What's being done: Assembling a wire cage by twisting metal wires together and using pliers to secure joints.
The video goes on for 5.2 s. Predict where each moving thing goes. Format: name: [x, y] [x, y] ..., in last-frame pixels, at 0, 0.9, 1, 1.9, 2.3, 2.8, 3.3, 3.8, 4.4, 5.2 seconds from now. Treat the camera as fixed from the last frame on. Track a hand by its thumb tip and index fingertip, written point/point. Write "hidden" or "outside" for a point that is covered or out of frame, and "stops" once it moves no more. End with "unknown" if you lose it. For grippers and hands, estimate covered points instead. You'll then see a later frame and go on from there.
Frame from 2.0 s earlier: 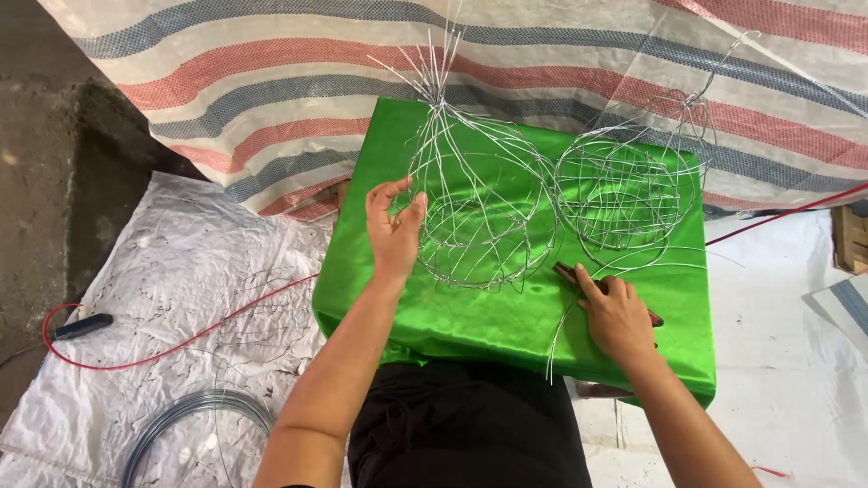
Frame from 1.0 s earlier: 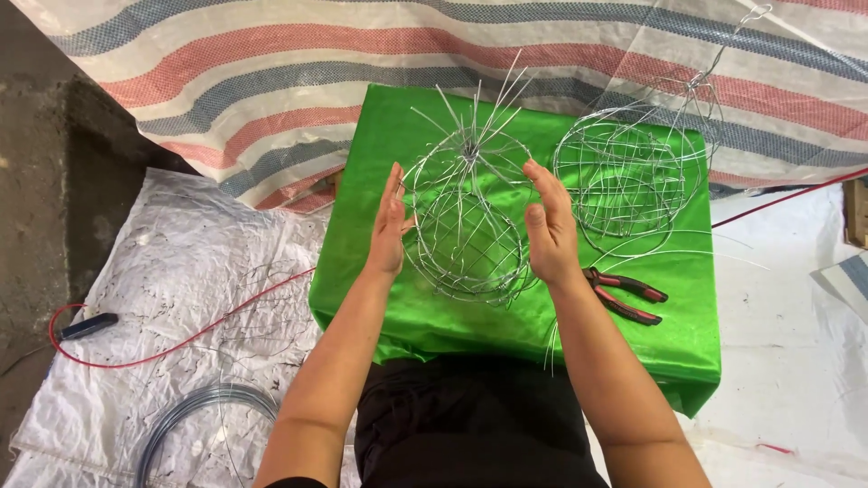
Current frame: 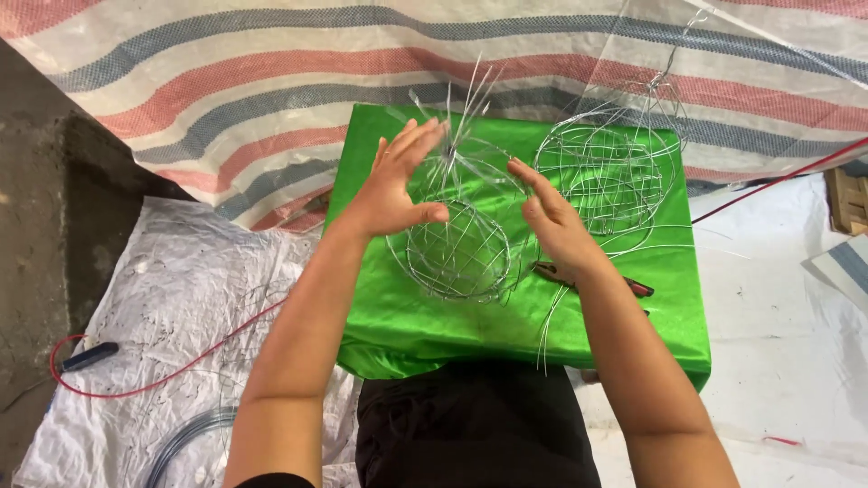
wire cage with splayed wire ends: [456, 211] [461, 211] [464, 214] [486, 187] [477, 167] [473, 158] [456, 169] [462, 199] [467, 209] [470, 204]
left hand: [456, 225]/[446, 127] [451, 220]/[443, 118] [473, 209]/[459, 124] [434, 248]/[408, 223] [425, 242]/[409, 205] [427, 233]/[401, 198] [429, 246]/[388, 226] [392, 247]/[352, 216] [500, 155]/[485, 123] [491, 116]/[480, 145]
right hand: [529, 198]/[509, 165] [516, 227]/[532, 131] [479, 256]/[505, 151] [536, 140]/[542, 85] [604, 119]/[588, 81] [581, 171]/[572, 146] [526, 203]/[552, 163] [549, 213]/[555, 198] stops

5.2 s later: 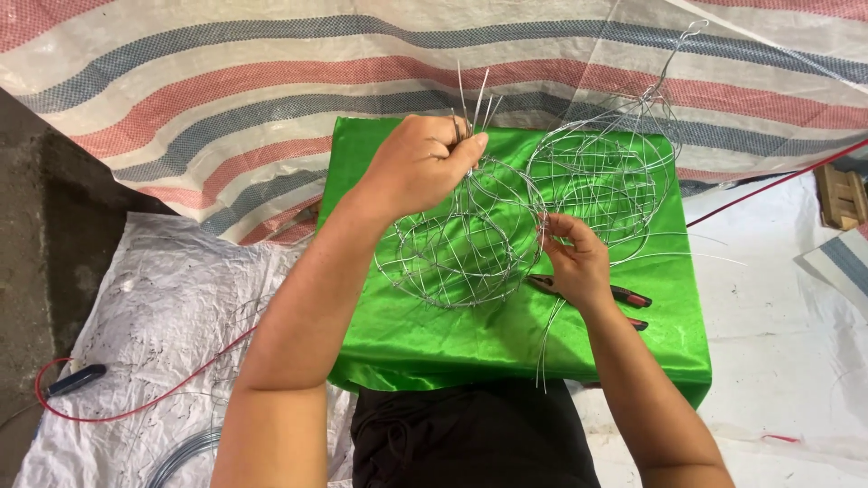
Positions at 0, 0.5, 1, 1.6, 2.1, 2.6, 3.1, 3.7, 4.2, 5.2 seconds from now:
left hand: [480, 142]/[470, 172] [505, 161]/[484, 173] [460, 255]/[421, 169] [428, 242]/[433, 240] [429, 252]/[433, 259] [491, 272]/[469, 260] [490, 243]/[496, 254] [514, 235]/[510, 238] [503, 242]/[503, 251] [439, 258]/[439, 285]
right hand: [543, 236]/[547, 222] [503, 231]/[534, 153] [435, 191]/[438, 167] [444, 175]/[446, 167] [452, 184]/[453, 167] [464, 184]/[466, 170] [461, 179]/[461, 166] [458, 190]/[466, 189] [457, 178]/[457, 166] [433, 201]/[434, 177]

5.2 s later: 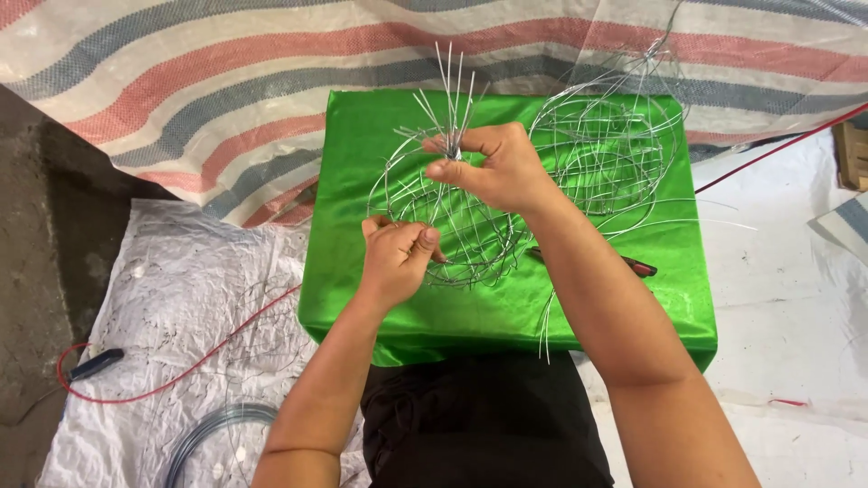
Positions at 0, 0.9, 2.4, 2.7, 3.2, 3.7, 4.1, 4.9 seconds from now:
wire cage with splayed wire ends: [448, 206] [458, 197] [465, 195] [459, 191] [468, 185] [467, 209] [466, 208] [499, 218]
left hand: [436, 229]/[437, 258] [472, 234]/[451, 234] [425, 234]/[396, 202] [382, 225]/[365, 182] [309, 218]/[303, 168] [355, 237]/[347, 199] [359, 250]/[350, 214] [405, 284]/[378, 234]
right hand: [426, 170]/[427, 145] [487, 207]/[488, 177] [538, 193]/[555, 150] [505, 213]/[538, 147] [578, 126]/[564, 112] [633, 179]/[574, 126] [600, 203]/[581, 138] [604, 254]/[604, 192]

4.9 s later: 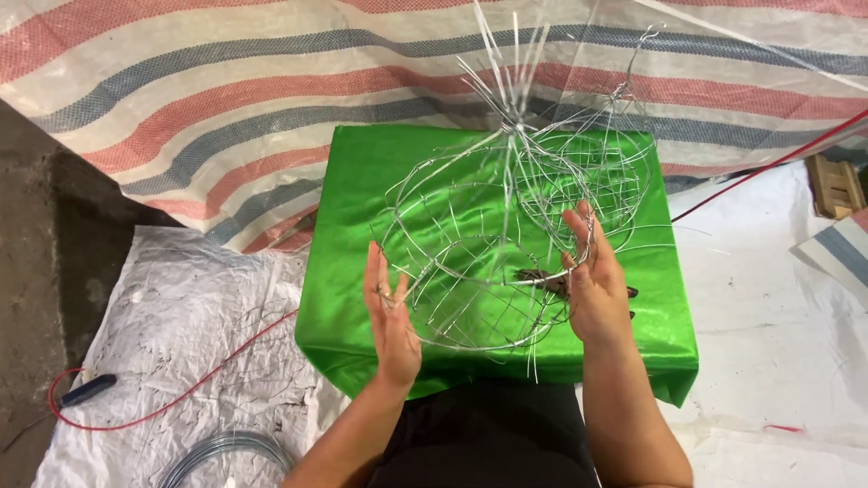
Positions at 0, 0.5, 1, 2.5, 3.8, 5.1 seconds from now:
wire cage with splayed wire ends: [486, 237] [504, 274] [490, 245] [446, 209] [439, 138] [448, 151]
left hand: [398, 299]/[374, 252] [355, 252]/[373, 198] [361, 211]/[409, 193] [375, 232]/[384, 215] [363, 211]/[378, 195] [371, 233]/[378, 216]
right hand: [581, 270]/[581, 215] [630, 260]/[584, 248] [613, 205]/[576, 184] [561, 142]/[540, 139] [526, 190]/[513, 183] [529, 207]/[517, 196]

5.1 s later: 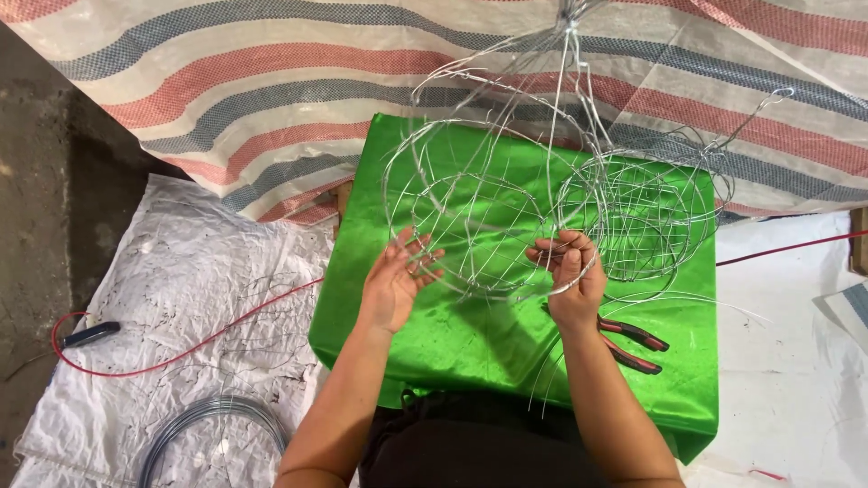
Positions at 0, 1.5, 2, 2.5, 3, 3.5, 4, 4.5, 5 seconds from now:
wire cage with splayed wire ends: [499, 176] [460, 217] [455, 208] [453, 193] [445, 212] [456, 231] [467, 247] [458, 206] [458, 213]
left hand: [404, 252]/[412, 231] [340, 232]/[403, 208] [354, 233]/[403, 224] [359, 246]/[402, 236] [384, 250]/[401, 241] [390, 249]/[403, 227] [387, 248]/[400, 220] [383, 237]/[389, 212] [382, 237]/[392, 214]
right hand: [577, 251]/[565, 236] [504, 268]/[508, 243] [504, 279]/[509, 256] [496, 278]/[501, 265] [512, 290]/[519, 260] [538, 270]/[537, 261] [539, 280]/[529, 287] [558, 266]/[550, 253] [524, 280]/[522, 283]

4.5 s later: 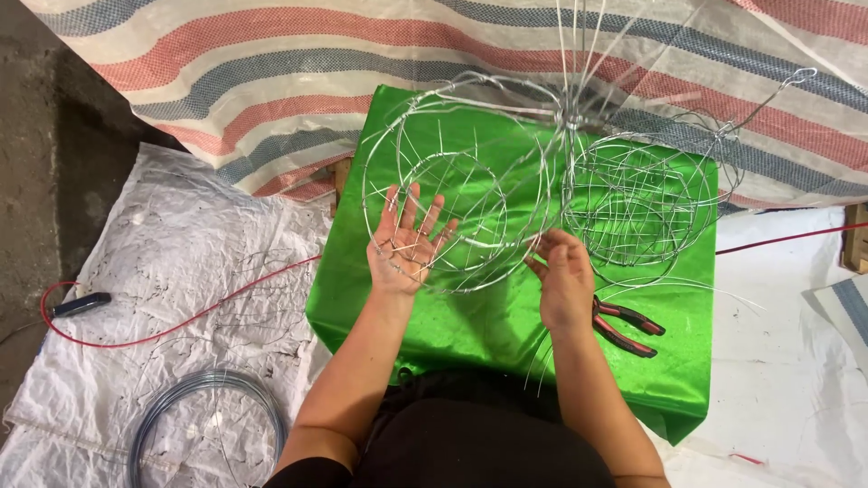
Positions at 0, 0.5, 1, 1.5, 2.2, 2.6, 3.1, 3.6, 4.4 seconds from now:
wire cage with splayed wire ends: [464, 183] [464, 190] [457, 172] [471, 179] [490, 179] [474, 192] [485, 199] [488, 199] [496, 192]
red and black pliers: [606, 317] [606, 317] [606, 317] [606, 317] [606, 317] [606, 317] [605, 311] [607, 312] [581, 341]
left hand: [386, 212]/[393, 186] [386, 212]/[397, 188] [392, 223]/[406, 200] [433, 247]/[410, 219] [421, 261]/[399, 225] [423, 248]/[385, 202] [446, 265]/[412, 217] [448, 267]/[415, 217] [460, 269]/[434, 216]
right hand: [563, 248]/[555, 234] [528, 260]/[526, 264] [552, 273]/[548, 247] [496, 279]/[558, 229] [522, 271]/[535, 251] [520, 274]/[532, 235] [612, 336]/[631, 306] [605, 329]/[616, 320] [585, 381]/[563, 327]

